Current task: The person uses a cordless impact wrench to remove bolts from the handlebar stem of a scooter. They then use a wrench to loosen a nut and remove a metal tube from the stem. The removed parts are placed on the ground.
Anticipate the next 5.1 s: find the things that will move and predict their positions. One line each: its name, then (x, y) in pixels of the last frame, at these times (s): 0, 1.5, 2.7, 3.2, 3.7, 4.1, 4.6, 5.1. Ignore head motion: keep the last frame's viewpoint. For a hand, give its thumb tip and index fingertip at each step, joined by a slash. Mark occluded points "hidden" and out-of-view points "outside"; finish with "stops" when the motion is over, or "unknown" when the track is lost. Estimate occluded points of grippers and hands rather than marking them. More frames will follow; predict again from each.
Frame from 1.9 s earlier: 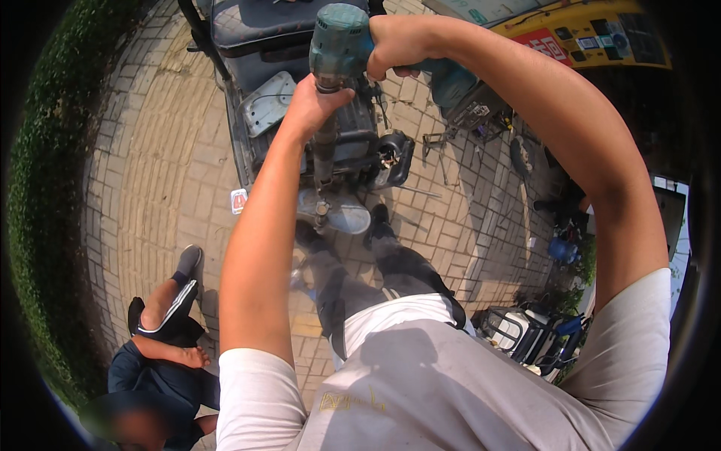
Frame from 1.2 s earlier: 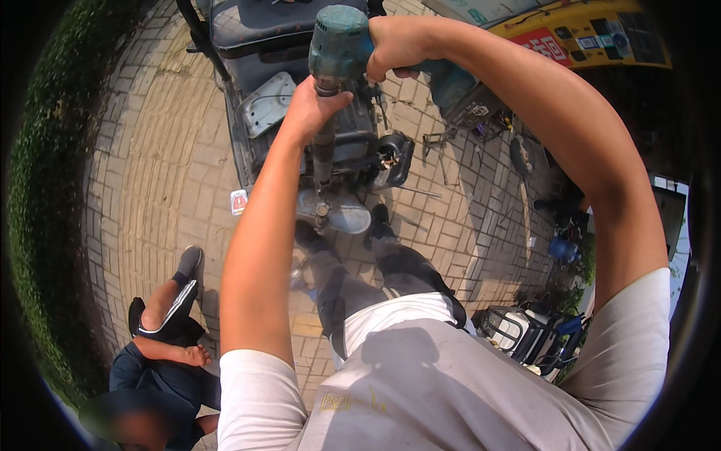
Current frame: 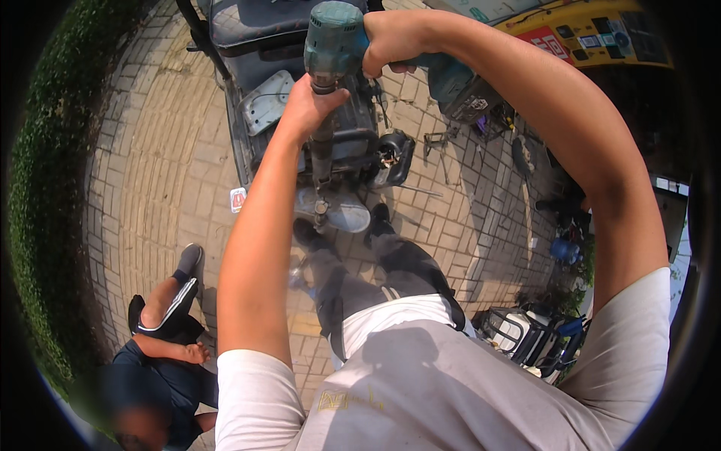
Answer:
teal cordless impact wrench: (344, 42) (331, 34) stops
long metal socket tube: (322, 100) (313, 93) stops
left hand: (349, 94)/(338, 84) (338, 83)/(321, 75) stops
right hand: (375, 72)/(381, 68) (362, 62)/(364, 56) stops

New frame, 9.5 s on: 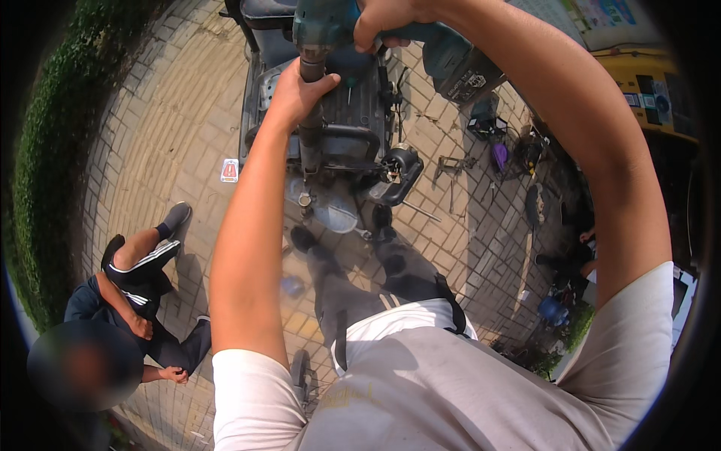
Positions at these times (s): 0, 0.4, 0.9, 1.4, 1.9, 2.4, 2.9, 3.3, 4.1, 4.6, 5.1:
teal cordless impact wrench: (335, 21) (340, 20) (401, 16) (527, 230) (519, 215) (461, 209) (442, 205) (451, 205) stops
long metal socket tube: (312, 73) (316, 71) (343, 43) (457, 205) (416, 188) (398, 162) (398, 158) (372, 133) (349, 141) (351, 147) (380, 153)
left hand: (339, 77)/(326, 69) (341, 76)/(330, 65) (374, 57)/(360, 39) (459, 218)/(462, 202) (428, 197)/(418, 194) (404, 158)/(396, 159) (392, 138)/(392, 143) (377, 128)/(364, 125) (351, 148)/(338, 138) (353, 150)/(338, 143) (384, 162)/(380, 151)
right hand: (368, 47)/(371, 42) (368, 50)/(363, 45) (426, 45)/(421, 31) (514, 256)/(515, 228) (508, 222)/(509, 219) (454, 219)/(457, 218) (432, 209)/(435, 211) (441, 220)/(444, 222) (457, 259)/(458, 259) (470, 264)/(470, 265) (460, 265)/(460, 265)

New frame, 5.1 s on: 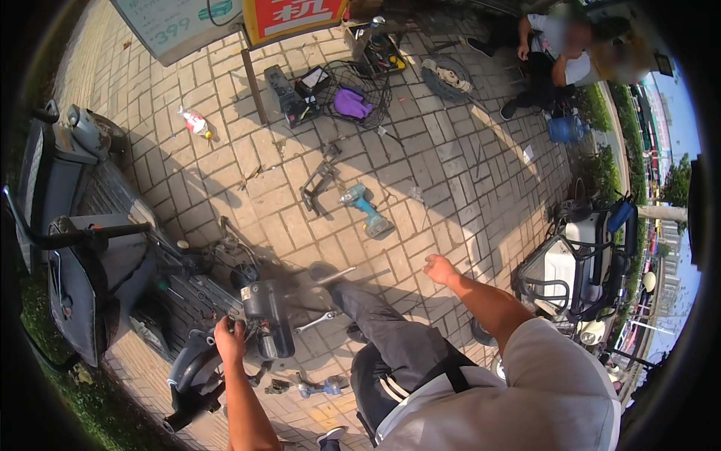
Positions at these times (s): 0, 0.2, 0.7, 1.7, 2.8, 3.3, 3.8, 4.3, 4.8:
long metal socket tube: (229, 325) (273, 346) hidden hidden hidden hidden hidden outside hidden
left hand: (239, 327)/(229, 319) (293, 347)/(288, 341) (339, 375)/(338, 375) (542, 81)/(547, 98) (421, 7)/(419, 10) outside outside outside (531, 62)/(531, 68)
right hand: (423, 269)/(425, 262) (434, 281)/(436, 272) (483, 314)/(484, 308) (548, 116)/(542, 107) (513, 56)/(513, 62) (507, 26)/(505, 31) (511, 27)/(511, 33) (513, 10)/(512, 14) (509, 14)/(509, 18)

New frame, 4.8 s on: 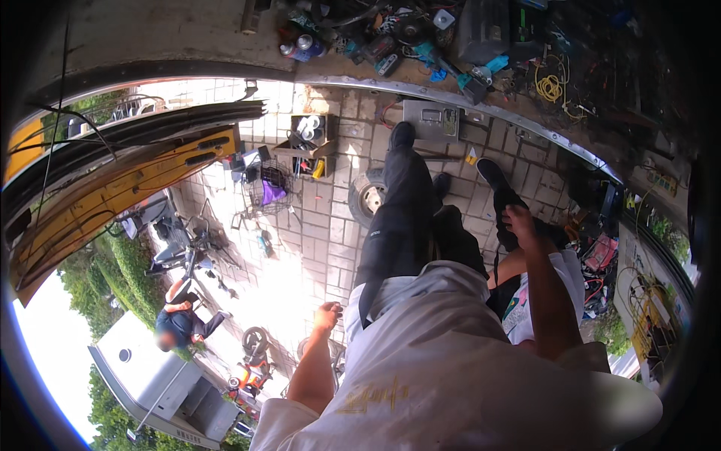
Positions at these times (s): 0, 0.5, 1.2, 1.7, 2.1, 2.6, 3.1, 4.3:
left hand: (337, 302)/(339, 303) (315, 305)/(318, 301) (289, 304)/(292, 301) (268, 281)/(270, 280) (294, 212)/(294, 209) (312, 165)/(315, 163) (313, 162)/(312, 163) (278, 211)/(280, 209)
right hand: (507, 207)/(504, 210) (476, 231)/(474, 235) (419, 325)/(418, 327) (396, 324)/(394, 324) (366, 335)/(365, 335) (343, 338)/(342, 340) (345, 333)/(344, 335) (333, 285)/(337, 283)

